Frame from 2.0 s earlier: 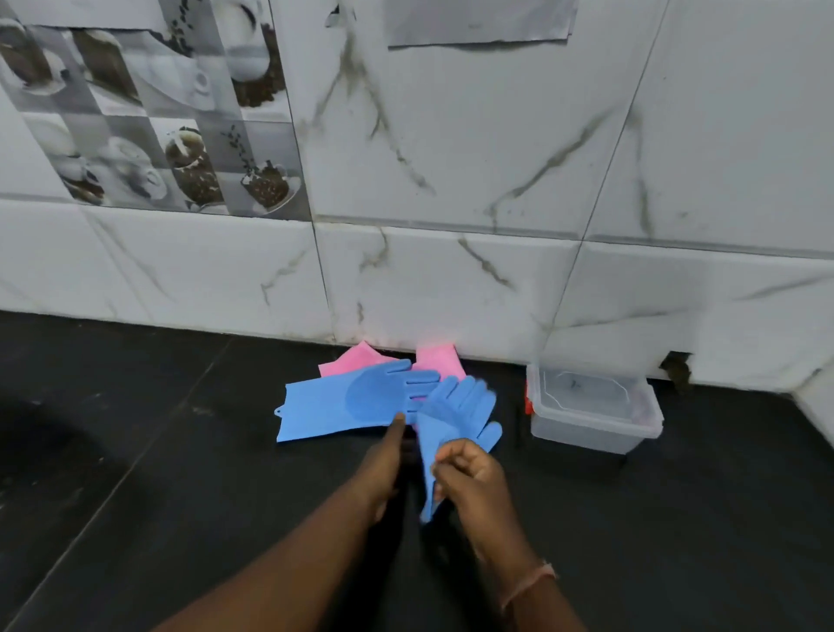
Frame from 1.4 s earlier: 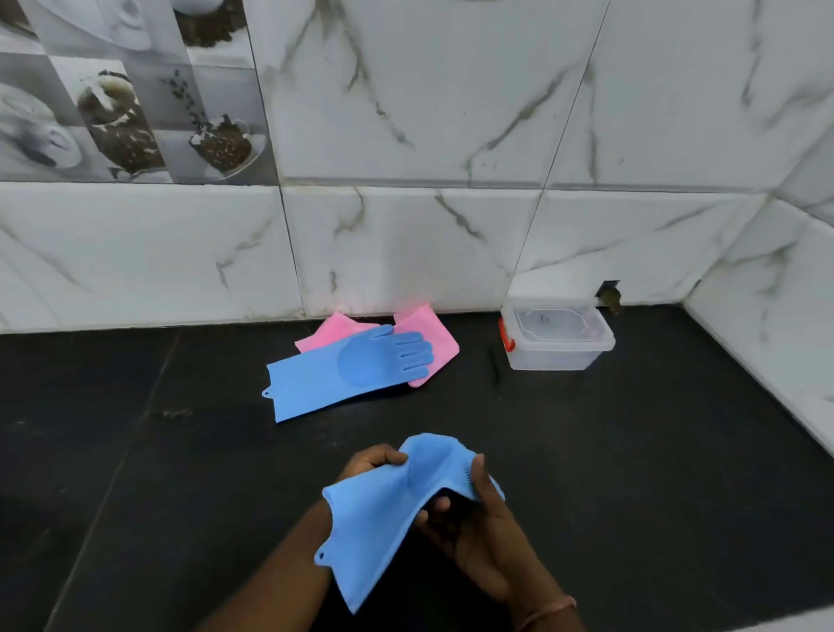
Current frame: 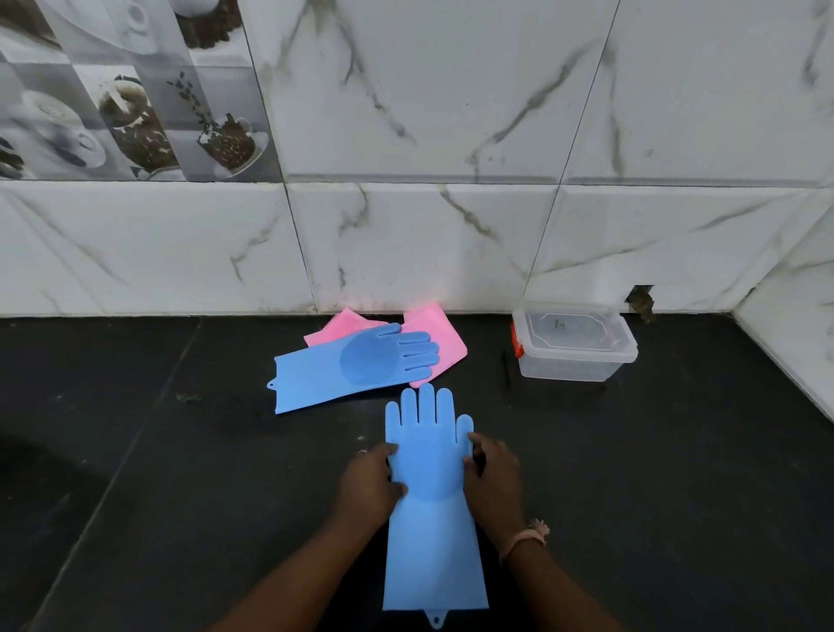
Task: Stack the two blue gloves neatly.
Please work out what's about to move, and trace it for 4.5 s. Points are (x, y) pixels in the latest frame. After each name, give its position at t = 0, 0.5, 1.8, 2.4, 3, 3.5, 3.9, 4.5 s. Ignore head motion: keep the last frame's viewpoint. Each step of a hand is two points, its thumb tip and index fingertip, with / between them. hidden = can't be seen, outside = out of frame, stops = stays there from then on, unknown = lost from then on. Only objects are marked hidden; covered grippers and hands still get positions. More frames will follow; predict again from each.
blue silicone glove: (431, 502) (428, 484) (439, 475) (439, 491) (439, 504) (436, 503) hidden hidden
blue silicone glove: (353, 365) (353, 366) (430, 474) (427, 483) (425, 489) (430, 497) stops
left hand: (402, 489)/(394, 447) (359, 412)/(347, 377) (400, 414)/(444, 430) (410, 485)/(425, 474) (408, 482)/(412, 472) (409, 513)/(399, 497) (396, 561)/(383, 537) (393, 565)/(381, 554)
right hand: (469, 462)/(468, 438) (461, 439)/(465, 428) (458, 411)/(466, 381) (446, 457)/(466, 422) (453, 455)/(470, 424) (462, 478)/(479, 449) (463, 547)/(472, 536) (464, 549)/(482, 554)

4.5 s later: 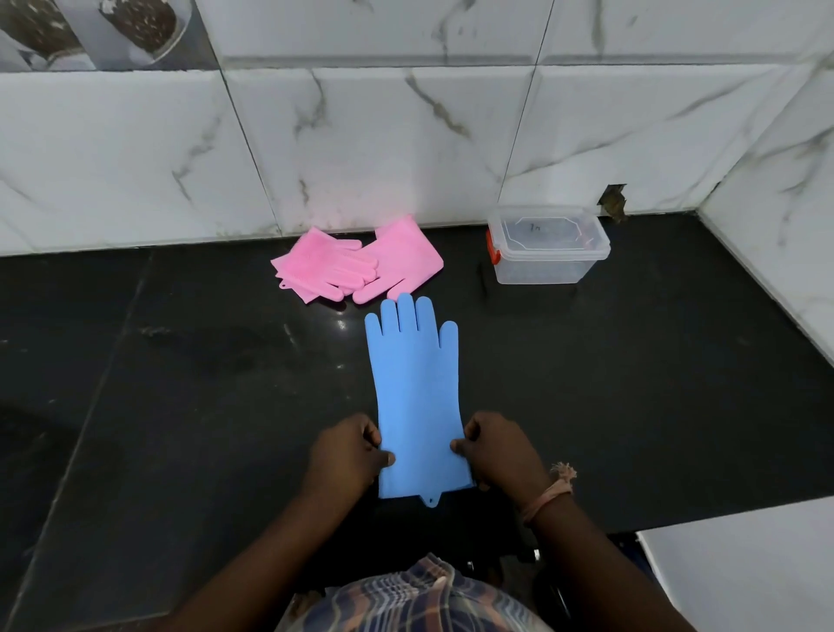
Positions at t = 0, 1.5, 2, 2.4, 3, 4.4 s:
blue silicone glove: (418, 401) (417, 403) (414, 402) (410, 397) (409, 394) (416, 421)
left hand: (388, 459)/(376, 451) (381, 360)/(376, 354) (398, 346)/(391, 315) (403, 353)/(396, 317) (400, 354)/(392, 318) (383, 317)/(409, 334)
right hand: (453, 439)/(470, 441) (452, 346)/(454, 337) (418, 344)/(422, 318) (407, 349)/(411, 317) (402, 347)/(403, 309) (391, 325)/(405, 331)

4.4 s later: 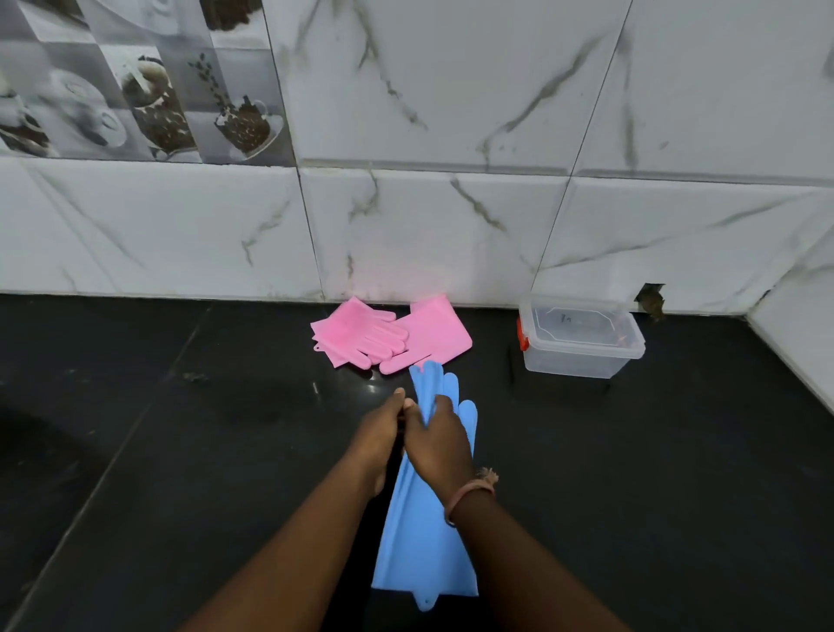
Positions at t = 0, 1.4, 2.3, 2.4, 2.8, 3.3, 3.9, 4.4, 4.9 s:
blue silicone glove: (430, 508) (436, 457) (432, 452) (433, 453) (430, 454) (431, 455) (434, 447) (476, 456) (469, 446)
blue silicone glove: (424, 508) (437, 462) hidden hidden hidden (435, 459) (437, 451) hidden hidden
left hand: (404, 392)/(428, 412) (366, 472)/(368, 456) (414, 454)/(395, 413) (416, 455)/(396, 414) (396, 452)/(375, 414) (374, 453)/(336, 449) (377, 433)/(376, 429) (493, 410)/(473, 402) (443, 441)/(425, 404)
right hand: (411, 401)/(425, 408) (504, 440)/(505, 450) (454, 430)/(468, 400) (455, 429)/(469, 399) (455, 429)/(470, 397) (415, 431)/(429, 382) (446, 431)/(436, 406) (500, 392)/(468, 415) (496, 432)/(497, 414)

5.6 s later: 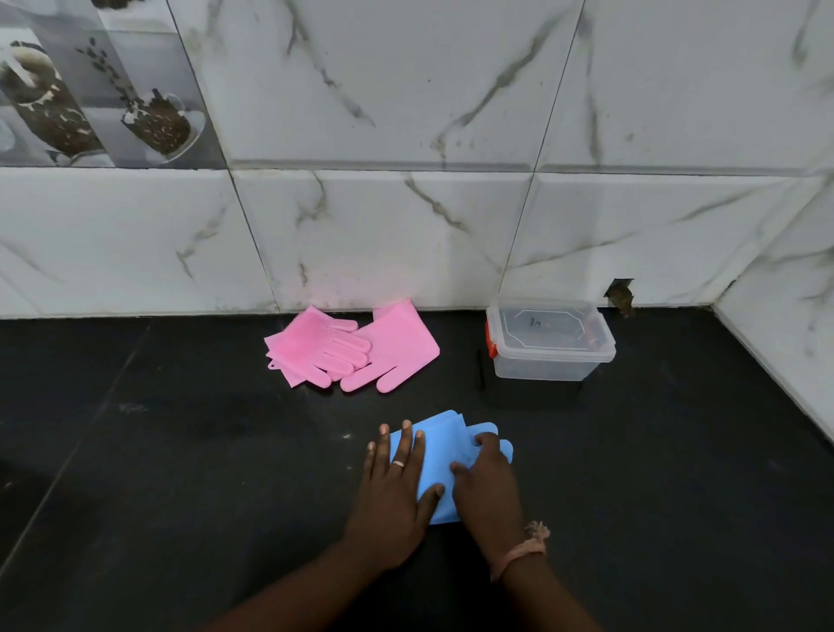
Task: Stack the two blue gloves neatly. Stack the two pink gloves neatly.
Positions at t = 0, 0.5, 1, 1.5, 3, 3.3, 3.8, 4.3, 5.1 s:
blue silicone glove: hidden hidden hidden (462, 428) (519, 453) (540, 449) stops
pink silicone glove: (397, 345) (397, 345) (397, 345) (397, 345) (397, 345) (397, 345) (397, 345) (400, 336) (399, 403)
left hand: (438, 478)/(418, 425) (423, 463)/(411, 419) (432, 441)/(431, 436) (478, 488)/(479, 472) (449, 422)/(441, 398) (374, 422)/(360, 396) (357, 413)/(343, 367) (361, 407)/(340, 361) (338, 428)/(380, 443)
right hand: (456, 460)/(472, 436) (459, 458)/(475, 422) (463, 447)/(481, 412) (475, 405)/(463, 401) (547, 429)/(591, 404) (424, 442)/(434, 404) (384, 400)/(392, 362) (403, 370)/(398, 367) unknown

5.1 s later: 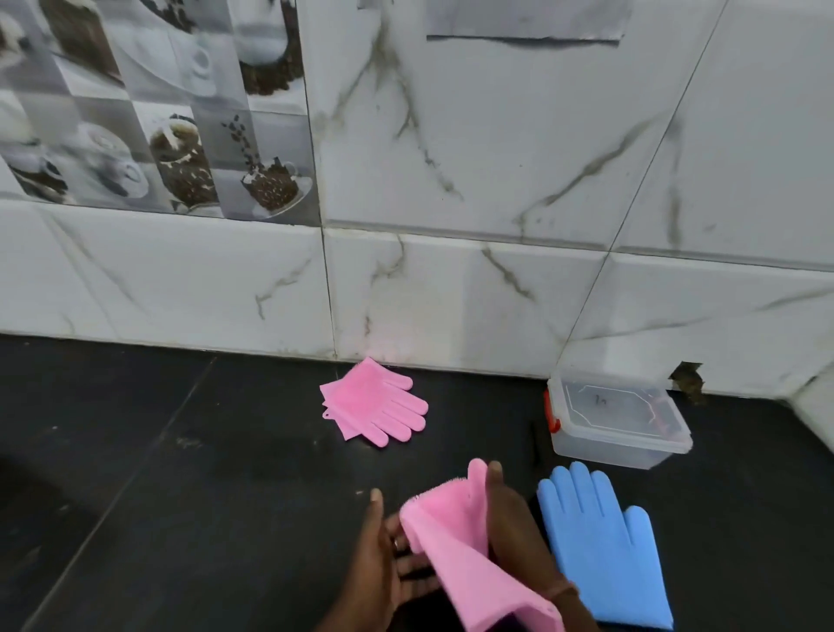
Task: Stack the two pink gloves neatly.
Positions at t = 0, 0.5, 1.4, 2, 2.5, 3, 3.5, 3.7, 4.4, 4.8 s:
pink silicone glove: (456, 472) (457, 542) (445, 563) (437, 566) (439, 550) (439, 550) outside (444, 610) (445, 590) (443, 580)
pink silicone glove: (371, 401) (371, 401) (371, 401) (371, 401) (367, 400) (470, 418) (445, 544) (443, 557) (445, 548) (442, 545)
left hand: (394, 493)/(434, 515) (433, 515)/(423, 449) (410, 539)/(403, 539) (411, 511)/(406, 479) (382, 502)/(378, 493) (367, 425)/(408, 431) (435, 492)/(445, 493) (419, 550)/(430, 528) (425, 513)/(431, 484) (417, 500)/(421, 491)

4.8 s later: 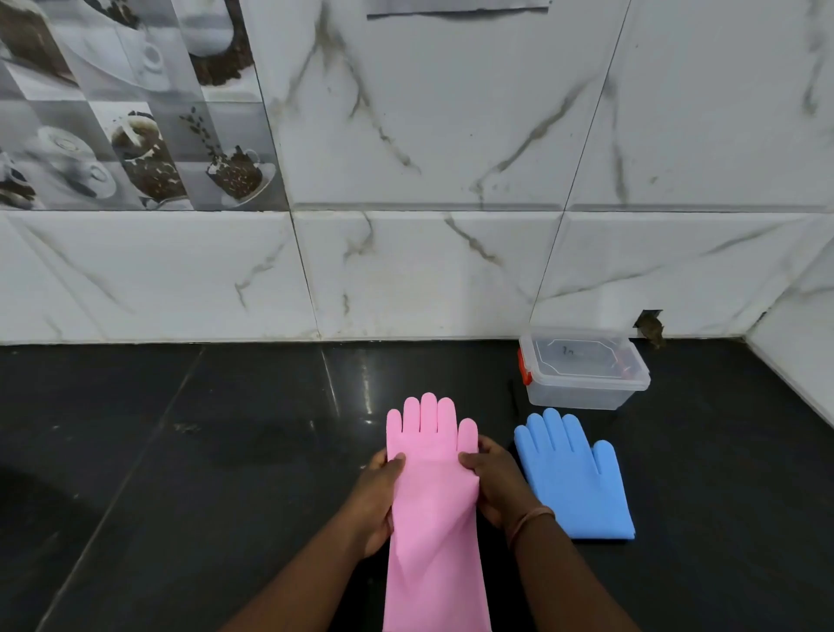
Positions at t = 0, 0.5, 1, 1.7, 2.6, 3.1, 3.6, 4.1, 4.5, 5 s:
pink silicone glove: (433, 495) (433, 504) (432, 516) (433, 519) (435, 524) (434, 514) (436, 520) (436, 524) (432, 468) (434, 456)
left hand: (404, 454)/(408, 448) (414, 538)/(396, 526) (402, 594)/(390, 576) (404, 607)/(391, 591) (419, 496)/(400, 474) (431, 510)/(414, 461) (391, 554)/(403, 540) (454, 438)/(438, 434) (432, 457)/(423, 461) (392, 473)/(388, 490)
right hand: (459, 455)/(457, 438) (448, 521)/(469, 505) (466, 574)/(470, 536) (486, 584)/(471, 560) (453, 490)/(464, 467) (441, 509)/(463, 461) (471, 551)/(451, 531) (488, 556)/(473, 556) (475, 489)/(474, 495) (461, 466)/(472, 476)

